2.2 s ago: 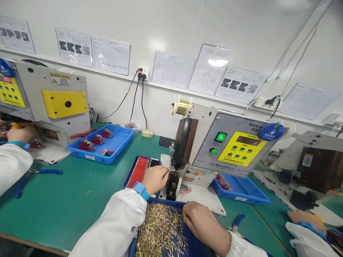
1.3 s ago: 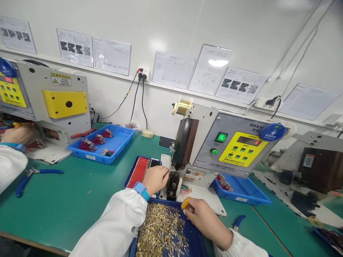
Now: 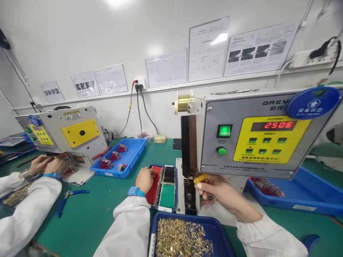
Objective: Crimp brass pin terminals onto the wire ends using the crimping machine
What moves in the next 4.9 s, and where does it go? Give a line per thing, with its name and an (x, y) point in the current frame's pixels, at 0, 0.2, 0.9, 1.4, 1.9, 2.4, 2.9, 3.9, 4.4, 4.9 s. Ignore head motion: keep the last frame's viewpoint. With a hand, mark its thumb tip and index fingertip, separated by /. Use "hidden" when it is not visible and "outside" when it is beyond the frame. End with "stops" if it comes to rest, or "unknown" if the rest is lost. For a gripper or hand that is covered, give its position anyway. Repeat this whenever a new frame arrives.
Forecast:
bunch of short red, black and green wires: hidden hidden (171, 184) (171, 183) (171, 182) (174, 177) (184, 178) stops
left hand: (150, 175)/(154, 177) (151, 173)/(154, 176) (166, 183)/(169, 187) (165, 179)/(168, 181) (166, 177)/(168, 181) (171, 174)/(173, 178) (177, 177)/(183, 178) stops
right hand: (195, 184)/(195, 184) (195, 182)/(195, 187) (193, 180)/(194, 184) (193, 178)/(194, 184) stops

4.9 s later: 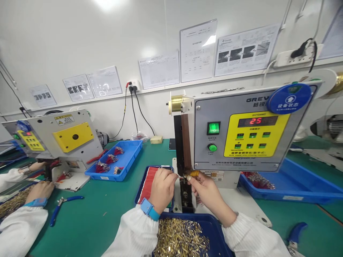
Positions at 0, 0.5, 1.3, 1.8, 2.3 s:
bunch of short red, black and green wires: (180, 176) (180, 176) (181, 176) (196, 177) (206, 190)
right hand: (187, 175)/(190, 180) (186, 176)/(189, 182) (188, 176)/(190, 181) (203, 177)/(203, 180) (214, 184)/(212, 187)

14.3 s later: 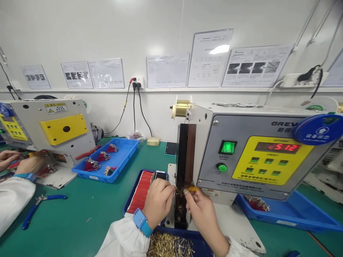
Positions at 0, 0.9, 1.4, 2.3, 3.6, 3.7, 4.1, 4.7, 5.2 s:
left hand: (172, 190)/(176, 189) (172, 189)/(175, 190) outside/(184, 235) (176, 222)/(178, 223) (143, 178)/(145, 181) (143, 177)/(146, 181) (156, 187)/(160, 191) (157, 191)/(161, 196) (159, 193)/(162, 197)
right hand: (185, 189)/(186, 196) (193, 215)/(195, 226) (184, 252)/outside outside (182, 248)/(183, 253) (182, 247)/(182, 253) (188, 250)/(184, 256) (186, 242)/(180, 248) (184, 243)/(179, 249)

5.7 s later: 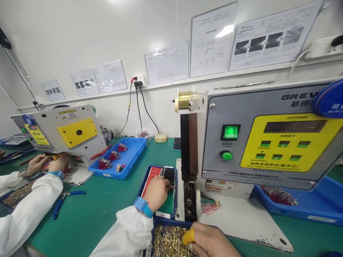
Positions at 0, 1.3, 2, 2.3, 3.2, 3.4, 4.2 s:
bunch of short red, black and green wires: (172, 186) (170, 180) (181, 180) stops
brass pin terminal: hidden hidden hidden (194, 201) (191, 183) stops
left hand: (166, 186)/(170, 190) (165, 179)/(168, 182) (175, 181)/(179, 182) (175, 180)/(180, 181) (174, 182)/(182, 182) stops
right hand: (189, 244)/(188, 249) (196, 242)/(189, 248) (191, 224)/(192, 230) (191, 198)/(194, 198) (191, 182)/(194, 190) stops

